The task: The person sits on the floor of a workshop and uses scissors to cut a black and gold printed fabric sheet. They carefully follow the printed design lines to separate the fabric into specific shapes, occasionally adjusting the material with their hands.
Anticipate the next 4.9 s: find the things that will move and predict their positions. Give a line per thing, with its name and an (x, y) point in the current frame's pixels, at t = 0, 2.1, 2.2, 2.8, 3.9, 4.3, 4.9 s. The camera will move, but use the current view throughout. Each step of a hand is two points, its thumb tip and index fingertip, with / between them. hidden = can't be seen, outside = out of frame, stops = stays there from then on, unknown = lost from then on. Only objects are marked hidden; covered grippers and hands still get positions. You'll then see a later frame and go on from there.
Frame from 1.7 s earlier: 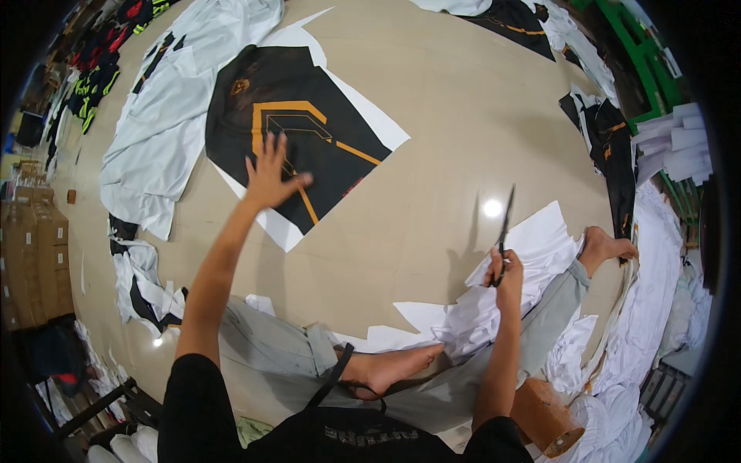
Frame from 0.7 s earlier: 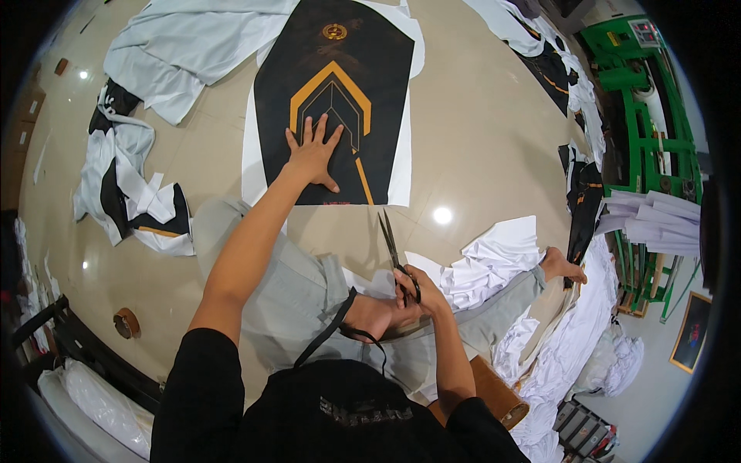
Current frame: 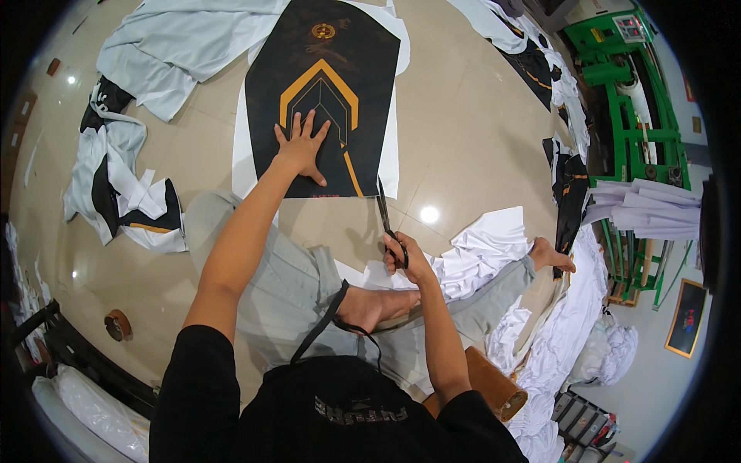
black-handled scissors: (387, 226) (377, 200) (377, 200) (379, 188) (392, 147) (389, 140) (392, 116)
right hand: (384, 235)/(387, 247) (370, 208)/(368, 224) (370, 205)/(369, 222) (371, 190)/(373, 209) (391, 149)/(383, 172) (382, 140)/(379, 163) (384, 117)/(384, 138)

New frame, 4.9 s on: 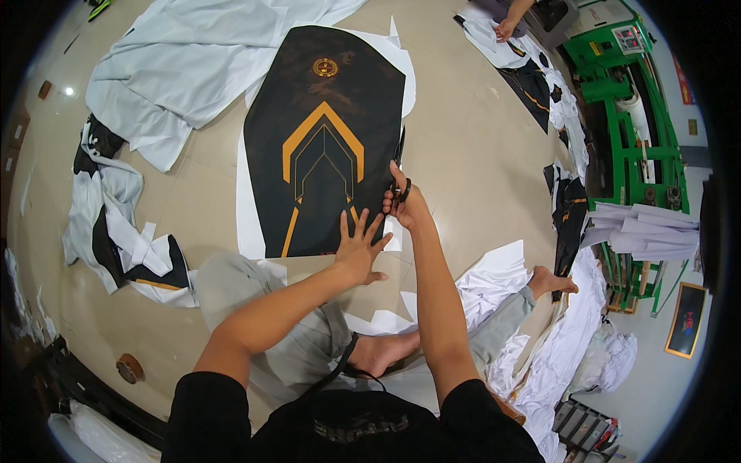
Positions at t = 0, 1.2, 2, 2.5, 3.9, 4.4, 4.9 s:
black-handled scissors: (398, 163) (403, 129) (408, 111) (406, 98) (451, 273) (404, 302) (388, 278)
black and gold printed fabric panel: (323, 141) (323, 141) (323, 141) (323, 141) (288, 146) (291, 179) (298, 186)
right hand: (391, 165)/(389, 185) (395, 127)/(393, 148) (398, 104)/(401, 125) (398, 92)/(400, 112) (456, 268)/(444, 278) (398, 312)/(406, 318) (384, 288)/(387, 299)

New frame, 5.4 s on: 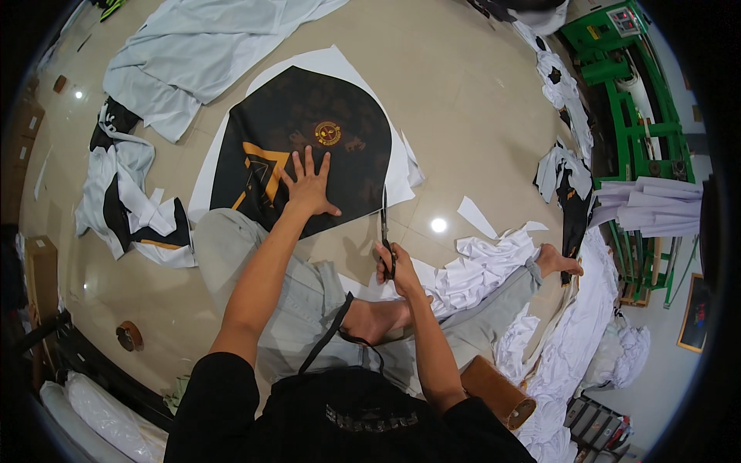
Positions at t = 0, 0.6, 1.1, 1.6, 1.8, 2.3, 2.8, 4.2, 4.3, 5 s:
black-handled scissors: (386, 236) (382, 239) (380, 228) (382, 210) (386, 202) (390, 195) (398, 181) (405, 139) (406, 137) (405, 126)
right hand: (377, 244)/(381, 256) (373, 247)/(376, 260) (372, 231)/(373, 247) (375, 210)/(376, 229) (377, 203)/(379, 222) (381, 193)/(386, 213) (391, 181)/(397, 199) (401, 150)/(417, 157) (402, 148)/(419, 155) (401, 137)/(419, 141)

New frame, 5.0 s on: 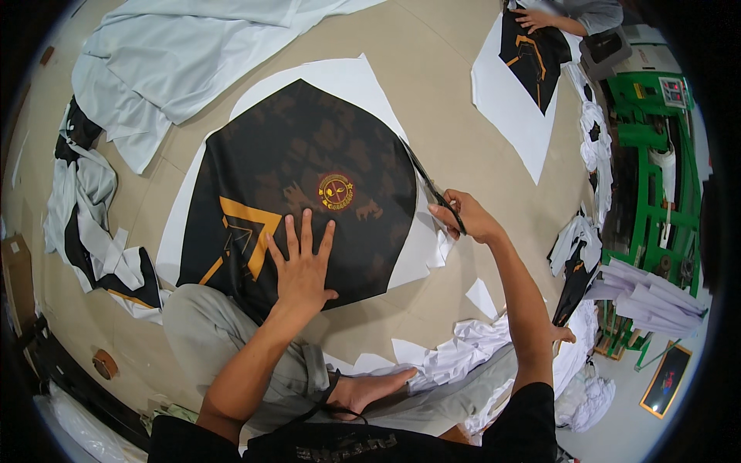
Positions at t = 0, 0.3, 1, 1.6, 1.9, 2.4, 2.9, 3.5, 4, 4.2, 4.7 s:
black-handled scissors: (435, 191) (433, 180) (430, 172) (416, 316) (432, 331) (391, 305) (405, 270) (418, 260) (427, 237) (427, 238) (427, 218)
black and gold printed fabric panel: (295, 200) (295, 200) (292, 196) (372, 131) (321, 138) (312, 157) (317, 160) stops
right hand: (428, 207)/(447, 212) (427, 197)/(448, 199) (429, 193)/(445, 197) (407, 331)/(415, 339) (427, 333)/(413, 343) (386, 313)/(378, 323) (394, 273)/(393, 287) (412, 265)/(411, 281) (422, 244)/(422, 263) (419, 241)/(421, 259) (421, 221)/(420, 241)

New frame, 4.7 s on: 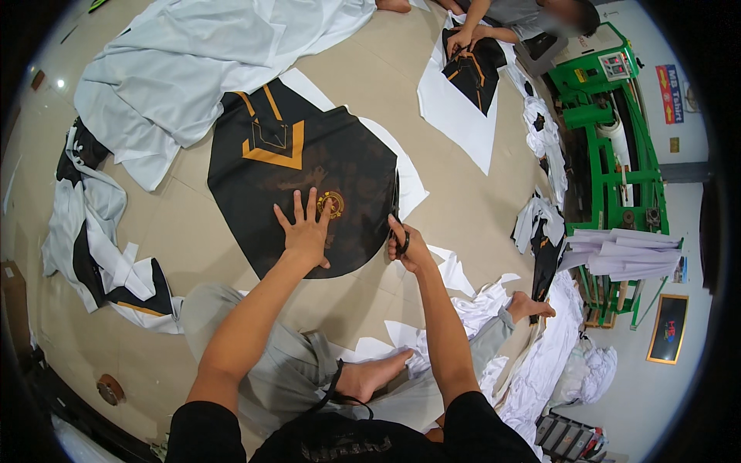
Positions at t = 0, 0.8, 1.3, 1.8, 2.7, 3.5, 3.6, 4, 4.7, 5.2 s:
black-handled scissors: (396, 213) (395, 188) (394, 177) (440, 296) (438, 321) (416, 312) (412, 313) (393, 335) (390, 312) (389, 309)
black and gold printed fabric panel: (299, 178) (299, 178) (299, 178) (287, 176) (341, 210) (288, 194) (289, 195) (274, 210) (277, 212) (284, 220)
left hand: (324, 269)/(327, 202) (325, 268)/(327, 203) (325, 269)/(326, 203) (342, 207)/(320, 150) (374, 151)/(354, 120) (302, 264)/(274, 201) (309, 263)/(282, 200) (307, 308)/(287, 237) (327, 315)/(302, 250) (338, 303)/(312, 245)
right hand: (391, 215)/(393, 233) (388, 188)/(386, 205) (385, 172)/(384, 190) (443, 288)/(431, 297) (425, 333)/(421, 341) (410, 324)/(410, 322) (409, 324)/(409, 324) (391, 353)/(405, 351) (393, 320)/(390, 333) (390, 318)/(391, 329)

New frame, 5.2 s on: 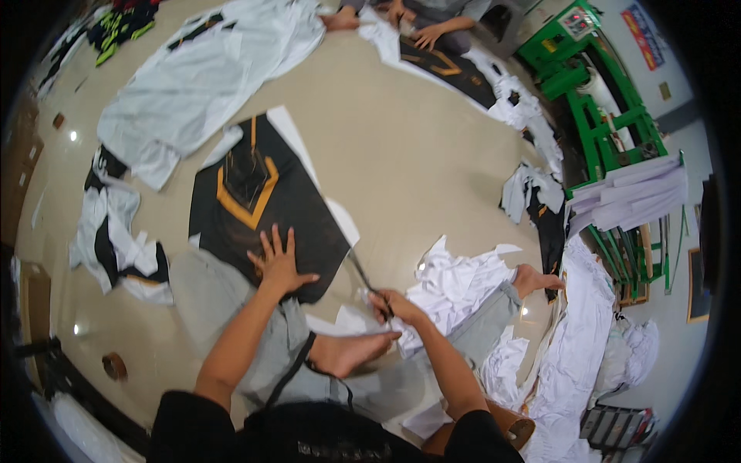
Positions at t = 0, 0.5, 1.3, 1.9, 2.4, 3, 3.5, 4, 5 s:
black-handled scissors: (368, 285) (362, 276) (355, 264) (351, 254) (347, 248) (341, 236) (339, 229) (334, 218) (325, 200)
right hand: (368, 293)/(374, 307) (361, 284)/(370, 298) (352, 274)/(364, 286) (346, 264)/(359, 275) (343, 256)/(356, 269) (331, 242)/(350, 252) (329, 235)/(347, 248) (324, 223)/(342, 235) (317, 205)/(335, 218)

